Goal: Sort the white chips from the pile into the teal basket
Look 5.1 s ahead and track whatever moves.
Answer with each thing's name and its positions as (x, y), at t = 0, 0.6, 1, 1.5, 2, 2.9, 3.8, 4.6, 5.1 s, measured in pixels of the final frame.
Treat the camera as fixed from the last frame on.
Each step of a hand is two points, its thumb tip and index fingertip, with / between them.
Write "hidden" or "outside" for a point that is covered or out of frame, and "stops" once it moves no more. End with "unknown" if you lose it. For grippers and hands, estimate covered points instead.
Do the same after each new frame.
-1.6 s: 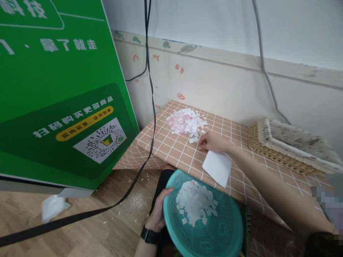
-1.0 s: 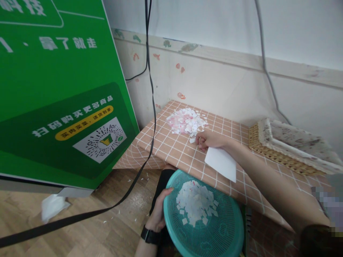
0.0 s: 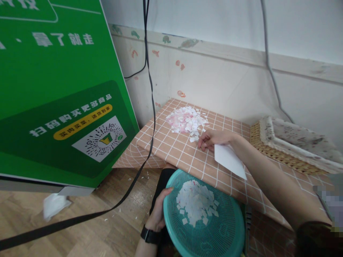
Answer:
white scraper card: (229, 160) (229, 160) (224, 165) (223, 167) (220, 171) (217, 170) (218, 170) (221, 172) (234, 168)
right hand: (204, 149)/(199, 148) (204, 149)/(199, 148) (204, 147)/(201, 150) (203, 146)/(201, 148) (205, 147)/(201, 148) (199, 145)/(202, 146) (201, 146)/(200, 145) (204, 148)/(205, 150) (218, 140)/(223, 146)

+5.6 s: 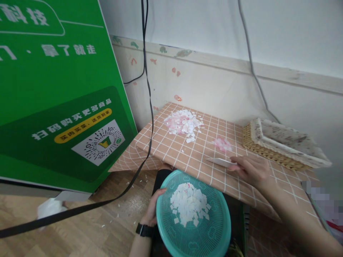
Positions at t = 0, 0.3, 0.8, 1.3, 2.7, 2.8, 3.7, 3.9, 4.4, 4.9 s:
teal plastic basket: (194, 215) (194, 214) (193, 212) (193, 211) (191, 210) (191, 209) (190, 207) (186, 207) (182, 206) (182, 205)
white scraper card: (221, 162) (220, 157) (199, 154) (224, 156) (207, 144) (208, 147) (195, 139) (196, 139) (201, 146) (197, 143)
left hand: (166, 189)/(170, 194) (168, 189)/(172, 194) (166, 188)/(172, 192) (166, 187)/(172, 192) (165, 187)/(169, 191) (164, 187)/(169, 191) (163, 189)/(167, 192) (156, 190)/(161, 192) (150, 186)/(155, 186) (150, 187)/(155, 187)
right hand: (229, 166)/(229, 162) (225, 156)/(222, 146) (202, 146)/(201, 136) (228, 146)/(230, 137) (209, 135)/(206, 128) (208, 137)/(204, 130) (194, 132)/(189, 125) (195, 134)/(189, 128) (199, 142)/(194, 141) (195, 138)/(191, 137)

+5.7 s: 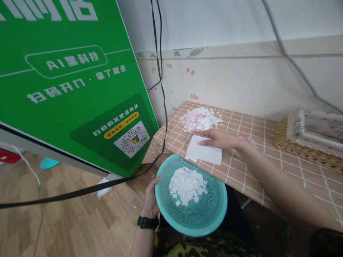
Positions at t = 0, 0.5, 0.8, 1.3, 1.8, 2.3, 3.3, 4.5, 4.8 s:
teal plastic basket: (191, 196) (191, 195) (193, 196) (203, 204) (202, 201) stops
white scraper card: (204, 150) (203, 157) (230, 127) (222, 128) (221, 127) (220, 127) (225, 132) (234, 137) (231, 135)
left hand: (162, 178)/(165, 177) (163, 179)/(168, 179) (166, 183)/(173, 178) (177, 183)/(181, 185) stops
right hand: (201, 144)/(200, 142) (201, 152)/(199, 152) (232, 121)/(229, 120) (226, 125)/(222, 125) (226, 125)/(221, 125) (226, 124)/(220, 126) (228, 128)/(224, 129) (230, 132)/(227, 132) (228, 130)/(228, 131)

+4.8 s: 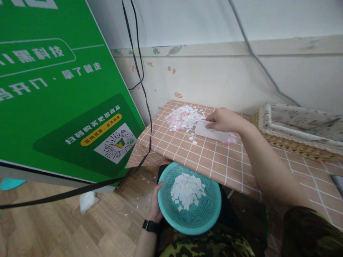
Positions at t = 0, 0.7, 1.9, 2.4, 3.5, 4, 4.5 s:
teal plastic basket: (190, 198) (189, 198) (189, 197) (188, 195) (180, 194) stops
white scraper card: (212, 131) (209, 133) (209, 137) (207, 146) (194, 157) (191, 166) (214, 126)
left hand: (164, 184)/(168, 184) (163, 184)/(168, 183) (162, 183)/(167, 183) (163, 183)/(167, 184) (153, 180)/(157, 178) stops
right hand: (209, 126)/(209, 127) (206, 128)/(208, 130) (208, 131)/(207, 133) (212, 149)/(210, 138) (202, 161)/(195, 157) (196, 172)/(194, 170) (217, 128)/(222, 133)

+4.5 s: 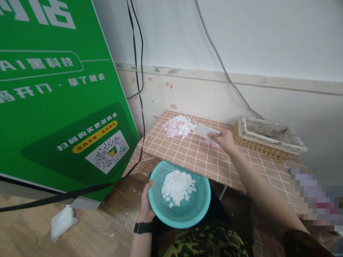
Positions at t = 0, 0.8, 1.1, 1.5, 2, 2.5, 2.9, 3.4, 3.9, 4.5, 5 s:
teal plastic basket: (180, 193) (186, 197) (186, 197) (186, 196) (183, 195) (176, 191) (176, 191) (176, 191) (176, 191) (176, 191) (180, 193)
white scraper card: (206, 133) (195, 131) (195, 130) (189, 133) (189, 144) (197, 153) (200, 136) (192, 134) (187, 132) (188, 131) (195, 137)
left hand: (156, 182)/(159, 181) (164, 185)/(168, 186) (163, 185)/(167, 185) (162, 185)/(167, 185) (159, 184)/(163, 184) (152, 182)/(155, 181) (152, 182)/(154, 181) (152, 182)/(155, 181) (152, 182)/(155, 182) (152, 182)/(155, 182) (156, 183)/(159, 182)
right hand: (209, 134)/(213, 139) (199, 132)/(200, 133) (197, 130)/(200, 132) (193, 133)/(194, 134) (192, 147)/(191, 148) (200, 156)/(197, 155) (203, 138)/(205, 141) (195, 135)/(197, 138) (190, 133)/(193, 135) (191, 132)/(192, 132) (199, 138)/(199, 138)

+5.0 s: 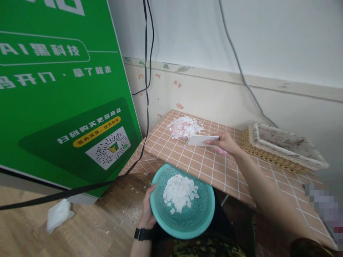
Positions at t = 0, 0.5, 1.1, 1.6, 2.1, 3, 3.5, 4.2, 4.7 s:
teal plastic basket: (183, 201) (186, 204) stops
white scraper card: (203, 141) (193, 144) (196, 146) (238, 142) (231, 141) (221, 140) (239, 137) (225, 136) (214, 133)
left hand: (158, 187)/(161, 186) (161, 188)/(166, 188) (167, 189)/(172, 190) stops
right hand: (207, 142)/(207, 143) (199, 147)/(196, 145) (204, 157)/(196, 145) (240, 145)/(240, 142) unknown

